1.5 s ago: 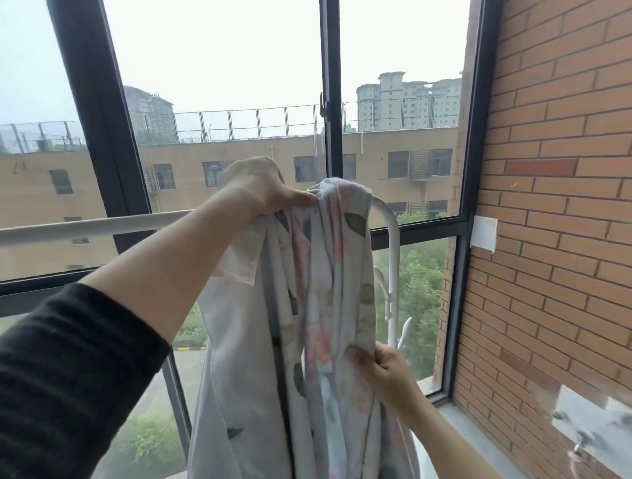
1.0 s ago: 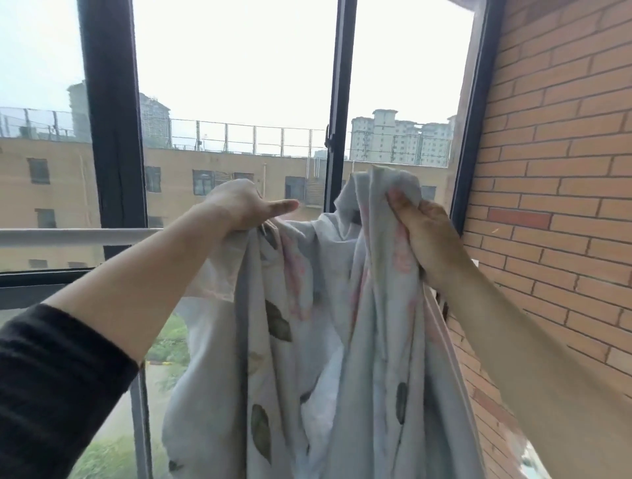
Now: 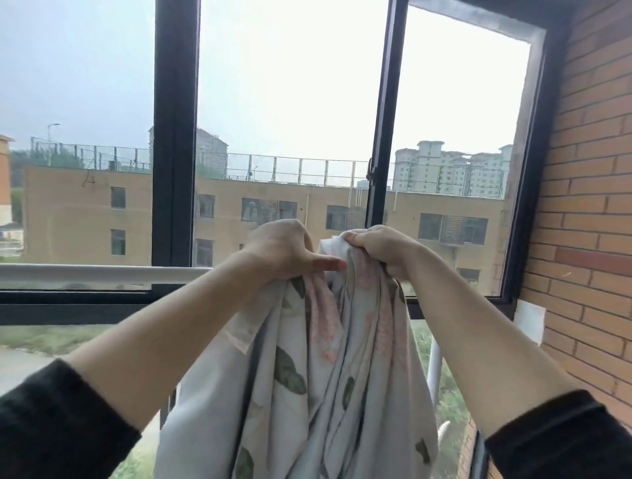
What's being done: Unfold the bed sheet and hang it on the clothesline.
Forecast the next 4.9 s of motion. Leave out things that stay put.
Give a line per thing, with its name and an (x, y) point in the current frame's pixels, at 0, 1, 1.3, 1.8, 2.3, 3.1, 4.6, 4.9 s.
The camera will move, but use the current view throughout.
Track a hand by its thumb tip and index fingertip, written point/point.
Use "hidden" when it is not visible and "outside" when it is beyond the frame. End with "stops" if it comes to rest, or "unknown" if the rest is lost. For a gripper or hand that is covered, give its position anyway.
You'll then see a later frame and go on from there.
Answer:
floral bed sheet: (306, 360) (315, 405) (305, 405) (296, 357) (284, 371) (261, 383) (303, 393) (302, 400)
left hand: (350, 267)/(297, 268) (361, 271)/(316, 278) (353, 272)/(300, 277) (309, 249)/(252, 275) (297, 268)/(245, 278) (283, 265)/(216, 262) (272, 377)/(266, 366) (281, 368)/(268, 356)
right hand: (341, 233)/(333, 240) (361, 364)/(388, 353) (384, 345)/(367, 338) (375, 171)/(354, 180) (353, 240)/(385, 238) (322, 255)/(334, 272) (346, 245)/(349, 273) (343, 245)/(347, 274)

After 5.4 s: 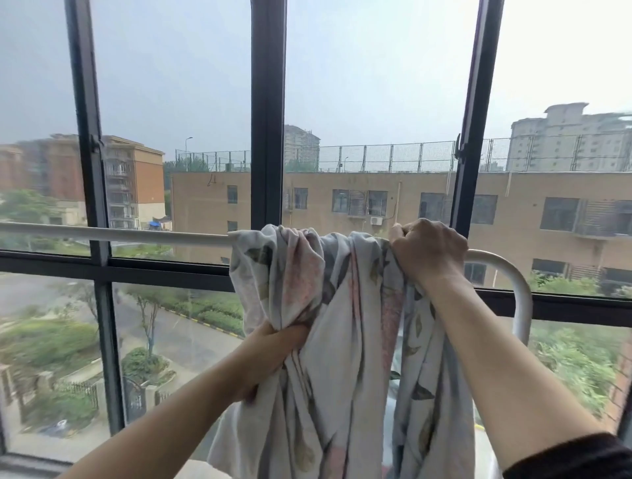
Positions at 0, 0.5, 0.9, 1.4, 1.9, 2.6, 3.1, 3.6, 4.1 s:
floral bed sheet: (351, 356) (313, 330) (317, 335) (291, 329) (272, 342) (289, 350) (302, 334) (283, 329) (268, 335)
left hand: (316, 329)/(309, 315) (262, 199)/(265, 197) (303, 227)/(277, 232) (263, 210)/(259, 226) (206, 262)/(166, 242) (206, 254)/(211, 265) (277, 225)/(257, 219) (274, 226)/(247, 230) (193, 230)/(177, 234)
right hand: (402, 221)/(405, 249) (404, 220)/(410, 252) (378, 219)/(409, 252) (297, 235)/(343, 252) (297, 238)/(347, 248) (313, 235)/(363, 254) (383, 220)/(392, 253) (264, 228)/(270, 221) (262, 229)/(270, 236)

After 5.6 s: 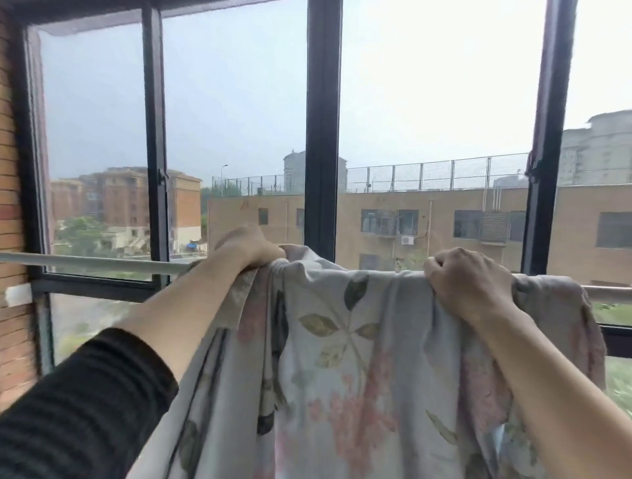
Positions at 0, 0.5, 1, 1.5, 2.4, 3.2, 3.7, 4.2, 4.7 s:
floral bed sheet: (370, 370) (342, 372) (332, 376) (342, 378) (290, 377) (284, 357) (263, 350) (249, 352) (233, 354)
left hand: (285, 253)/(262, 244) (272, 237)/(267, 248) (256, 251)/(225, 227) (253, 262)/(220, 249) (251, 325)/(248, 329) (225, 243)/(209, 249) (203, 226)/(198, 245) (155, 297)/(137, 282) (135, 311)/(148, 314)
right hand: (437, 255)/(438, 277) (286, 262)/(293, 255) (279, 270)/(304, 281) (283, 268)/(303, 273) (280, 270)/(302, 284) (289, 240)/(301, 254) (199, 262)/(220, 259) (203, 263)/(224, 262) (205, 261)/(235, 266)

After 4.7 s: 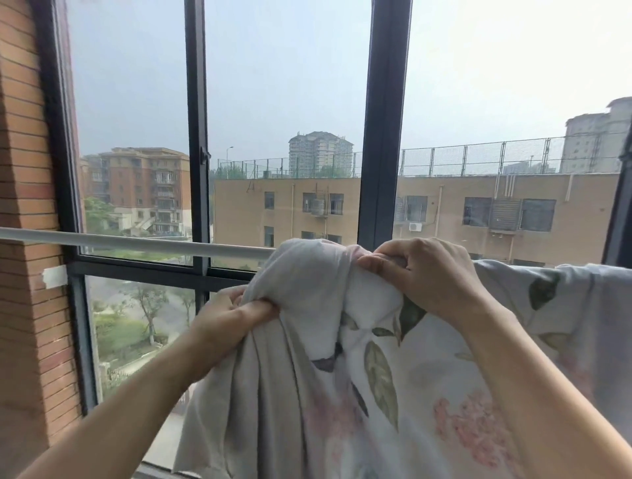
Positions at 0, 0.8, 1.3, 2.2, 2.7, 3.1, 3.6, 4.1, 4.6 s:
floral bed sheet: (405, 365) (405, 352) (390, 346) (353, 351) (368, 351) (358, 352) (326, 348) (322, 346) (300, 327)
left hand: (276, 310)/(280, 312) (318, 218)/(295, 226) (277, 228)/(250, 204) (225, 285)/(217, 272) (251, 230)/(223, 215) (245, 216)/(219, 206) (191, 307)/(135, 260) (220, 304)/(207, 303) (222, 187)/(204, 200)
right hand: (362, 252)/(371, 258) (374, 221)/(371, 218) (321, 243)/(350, 269) (322, 247)/(349, 269) (380, 230)/(388, 262) (303, 232)/(309, 231) (252, 249)/(257, 246) (253, 251)/(260, 246) (275, 230)/(288, 248)

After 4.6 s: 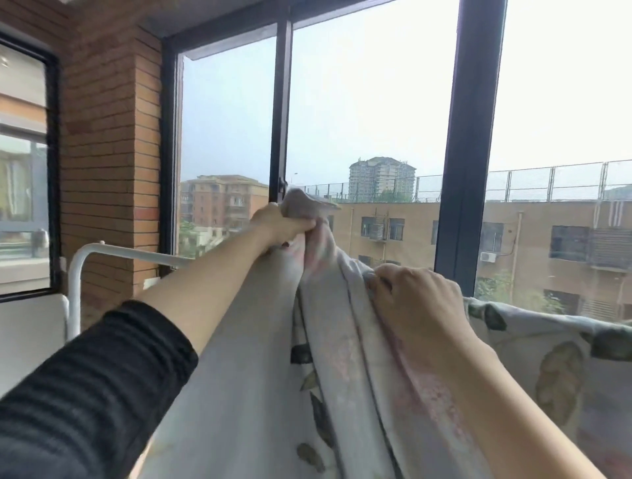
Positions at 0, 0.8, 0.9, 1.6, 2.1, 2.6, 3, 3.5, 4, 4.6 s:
floral bed sheet: (395, 375) (389, 402) (382, 403) (342, 400) (328, 393) (310, 379) (263, 356) (214, 347) (195, 345) (231, 331)
left hand: (316, 220)/(296, 231) (265, 318)/(262, 328) (247, 279)/(246, 289) (198, 246)/(222, 269) (207, 327)/(233, 369) (190, 324)/(206, 339) (186, 200)/(177, 195) (130, 267)/(111, 256) (123, 264)/(127, 272) (180, 226)/(175, 240)
right hand: (374, 268)/(384, 287) (365, 268)/(394, 301) (366, 269)/(401, 305) (292, 275)/(297, 260) (248, 288)/(272, 267) (250, 282)/(273, 267) (264, 267)/(292, 277) (190, 257)/(209, 252) (183, 261)/(206, 259) (256, 241)/(262, 247)

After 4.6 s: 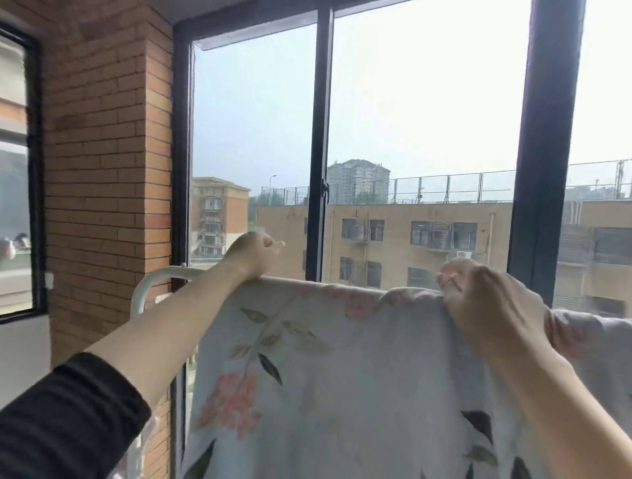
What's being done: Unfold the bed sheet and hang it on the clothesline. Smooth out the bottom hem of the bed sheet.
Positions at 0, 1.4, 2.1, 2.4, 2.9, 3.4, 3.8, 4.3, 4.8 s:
floral bed sheet: (405, 385) outside stops
left hand: (283, 242)/(275, 260) outside (40, 384)/(42, 381) (70, 377)/(73, 374) (156, 367)/(157, 366) (228, 355)/(229, 353) (268, 355)/(269, 355) (326, 381)/(326, 381) (412, 418)/(411, 419)
right hand: (440, 265)/(437, 271) outside (80, 377)/(79, 375) (100, 385)/(102, 382) (172, 373)/(176, 371) (237, 364)/(240, 362) (269, 370)/(273, 370) (323, 404)/(326, 401) (398, 443)/(404, 444)

